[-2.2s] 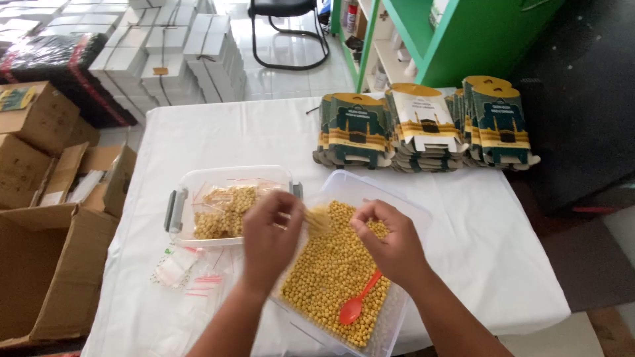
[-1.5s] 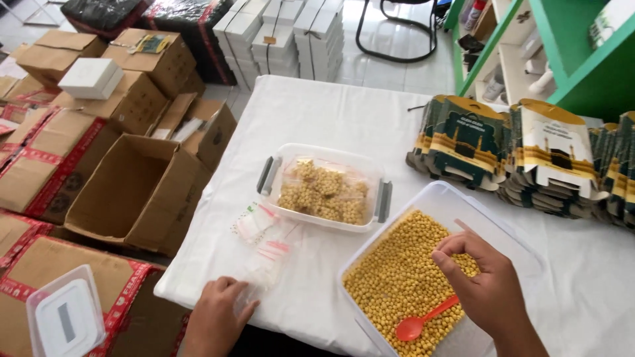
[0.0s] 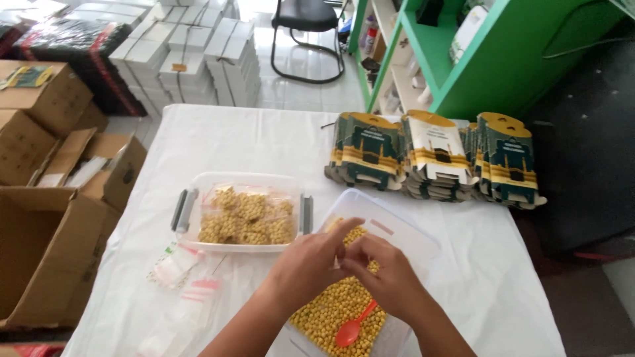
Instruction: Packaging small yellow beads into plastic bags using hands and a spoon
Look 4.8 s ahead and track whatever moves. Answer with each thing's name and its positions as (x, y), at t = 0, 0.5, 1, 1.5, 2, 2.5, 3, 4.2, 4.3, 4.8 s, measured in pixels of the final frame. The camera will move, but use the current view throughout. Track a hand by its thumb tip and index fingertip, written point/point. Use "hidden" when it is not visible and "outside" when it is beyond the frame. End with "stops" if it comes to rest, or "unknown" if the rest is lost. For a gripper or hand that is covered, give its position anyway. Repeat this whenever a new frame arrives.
red plastic spoon: (354, 326) (354, 326) (354, 326) (354, 326) (354, 326) (354, 326) (354, 326) (372, 353) (368, 348) (369, 336)
small clear zip bag: (339, 260) (345, 252) (352, 249) (353, 247) (350, 255) (346, 254) (348, 257) (346, 249) (345, 248) (343, 244)
left hand: (354, 272)/(361, 225) (344, 251)/(357, 222) (357, 258)/(350, 253) (355, 255)/(349, 262) (349, 255)/(342, 262) (347, 261)/(351, 247) (357, 271)/(359, 244) (354, 255)/(352, 239) (354, 255)/(353, 239) (354, 252)/(350, 233)
right hand: (343, 258)/(343, 266) (348, 259)/(353, 268) (351, 250)/(367, 260) (342, 260)/(367, 258) (353, 248)/(353, 259) (352, 247)/(356, 267) (349, 255)/(361, 267) (384, 333)/(383, 338) (380, 320)/(384, 328) (378, 311)/(382, 325)

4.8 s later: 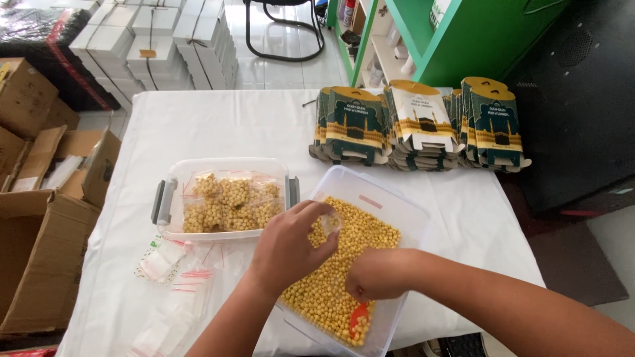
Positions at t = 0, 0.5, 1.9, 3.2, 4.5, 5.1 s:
red plastic spoon: (360, 313) (374, 244) (370, 256) (336, 299) (347, 305) (376, 252)
small clear zip bag: (326, 225) (329, 231) (330, 235) (331, 232) (333, 235) (332, 243)
left hand: (338, 233)/(333, 214) (342, 235)/(339, 221) (339, 244)/(334, 222) (340, 241)/(336, 220) (340, 241)/(342, 226) (338, 254)/(335, 233)
right hand: (368, 288)/(372, 301) (387, 235)/(381, 241) (381, 246)/(375, 249) (347, 289)/(345, 294) (362, 282)/(364, 293) (388, 240)/(383, 247)

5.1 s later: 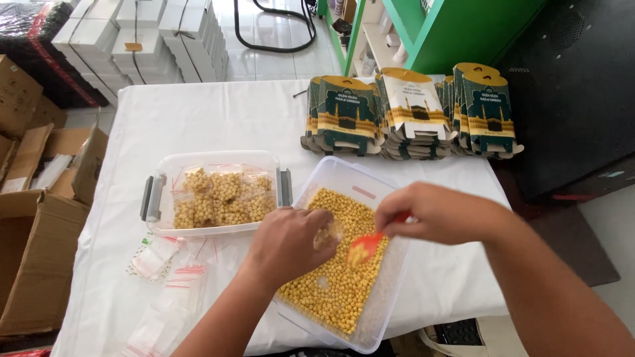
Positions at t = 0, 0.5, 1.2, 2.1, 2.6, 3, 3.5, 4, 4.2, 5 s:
red plastic spoon: (370, 243) (365, 208) (336, 286) stops
small clear zip bag: (326, 235) (323, 230) (330, 214) (330, 226) (328, 226) (325, 219) hidden hidden hidden hidden
small clear zip bag: hidden hidden hidden hidden hidden hidden hidden (152, 349) (150, 345) (228, 280)
left hand: (333, 246)/(330, 225) (332, 241)/(325, 221) (327, 218)/(325, 203) (325, 216)/(326, 216) (323, 217)/(326, 221) (316, 209)/(317, 214) (165, 204)/(159, 195) (143, 356)/(141, 343) (142, 347)/(140, 347) (255, 271)/(231, 269)
right hand: (382, 231)/(378, 238) (396, 205)/(393, 213) (328, 222)/(331, 218) (333, 214)/(333, 217) (331, 218)/(332, 221) (336, 211)/(336, 219) (331, 225)/(340, 227) (326, 232)/(336, 238) (331, 233)/(338, 237) (328, 227)/(330, 239)

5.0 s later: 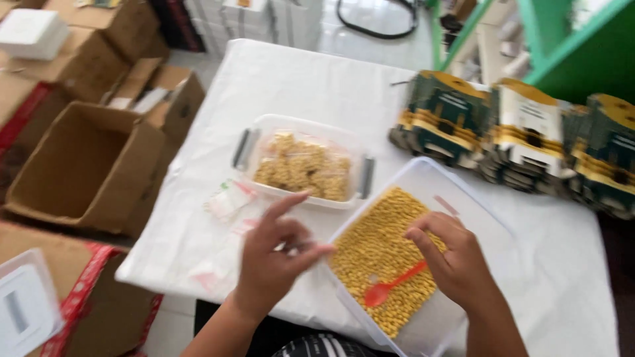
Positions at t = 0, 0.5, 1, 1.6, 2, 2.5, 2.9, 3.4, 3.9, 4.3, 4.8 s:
small clear zip bag: (304, 249) (411, 235) (416, 215) (419, 225) (413, 213) (422, 216) (421, 223) (419, 217) (409, 222) (413, 227) (416, 234)
left hand: (331, 249)/(308, 239) (426, 249)/(446, 178) (427, 235)/(423, 229) (424, 234)/(423, 228) (415, 233)/(417, 236) (419, 234)/(420, 228) (415, 231)/(416, 233) (409, 232)/(400, 245) (411, 238)/(404, 247) (415, 239)/(402, 247) (409, 244)/(422, 224)
right hand: (413, 230)/(408, 243) (421, 231)/(420, 239) (419, 229)/(424, 242) (413, 233)/(421, 246) (418, 232)/(417, 239) (419, 230)/(422, 234) (416, 233)/(426, 225) (423, 232)/(422, 241) (412, 236)/(411, 222) (419, 237)/(417, 243) (425, 231)/(419, 226)

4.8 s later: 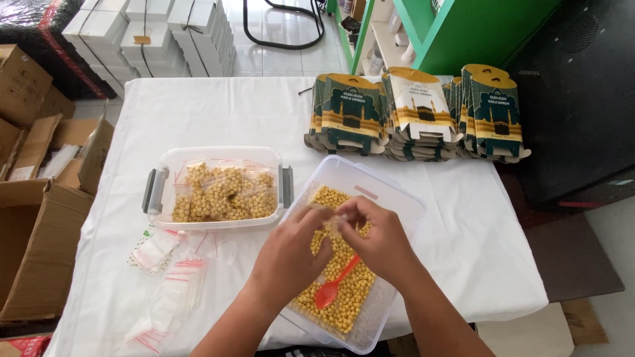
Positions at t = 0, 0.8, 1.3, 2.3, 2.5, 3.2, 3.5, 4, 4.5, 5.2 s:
red plastic spoon: (333, 287) (333, 287) (333, 287) (333, 287) (333, 287) (329, 250) (338, 255) (341, 271) (358, 217) (326, 289)
small clear zip bag: (332, 227) (337, 238) (337, 237) (333, 237) (321, 223) (317, 212) (318, 217) (319, 226) (325, 234) (324, 223)
left hand: (327, 238)/(335, 217) (342, 242)/(345, 218) (330, 248)/(337, 228) (340, 243)/(341, 228) (331, 229)/(326, 212) (327, 222)/(320, 197) (327, 228)/(325, 202) (333, 237)/(333, 207) (336, 243)/(335, 215) (338, 230)/(331, 210)
right hand: (338, 222)/(335, 219) (326, 225)/(343, 237) (335, 235)/(337, 241) (336, 232)/(343, 235) (346, 230)/(344, 236) (356, 241)/(362, 249) (356, 247)/(358, 251) (357, 255)/(352, 260) (375, 213)/(382, 220) (343, 279)/(342, 287)

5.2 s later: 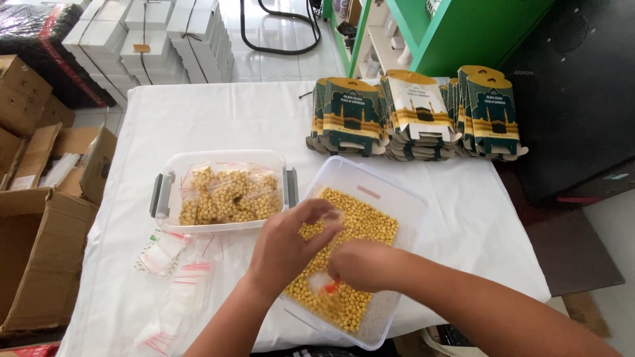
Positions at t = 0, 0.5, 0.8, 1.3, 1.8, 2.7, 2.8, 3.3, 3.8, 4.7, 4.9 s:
red plastic spoon: (330, 289) (367, 251) (361, 216) (356, 292) (370, 246) (370, 227) (353, 253) (348, 285) (366, 215) (338, 280) (340, 283)
small clear zip bag: (328, 222) (331, 234) (330, 237) (327, 228) (328, 233) (327, 226) (326, 222) (330, 228) (329, 231) (335, 231) (336, 225)
left hand: (343, 229)/(335, 210) (340, 242)/(338, 216) (344, 244)/(336, 224) (338, 238)/(334, 210) (342, 242)/(337, 214) (342, 232)/(338, 212) (339, 228)/(335, 207) (339, 238)/(336, 211) (339, 241)/(333, 215) (345, 238)/(332, 227) (347, 241)/(332, 213)
right hand: (348, 278)/(347, 286) (389, 239)/(378, 243) (384, 211)/(396, 227) (365, 271)/(375, 280) (385, 228)/(378, 237) (395, 220)/(402, 228) (373, 237)/(376, 247) (361, 269)/(356, 274) (387, 205)/(393, 218) (329, 279)/(336, 255) (329, 241)/(325, 241)

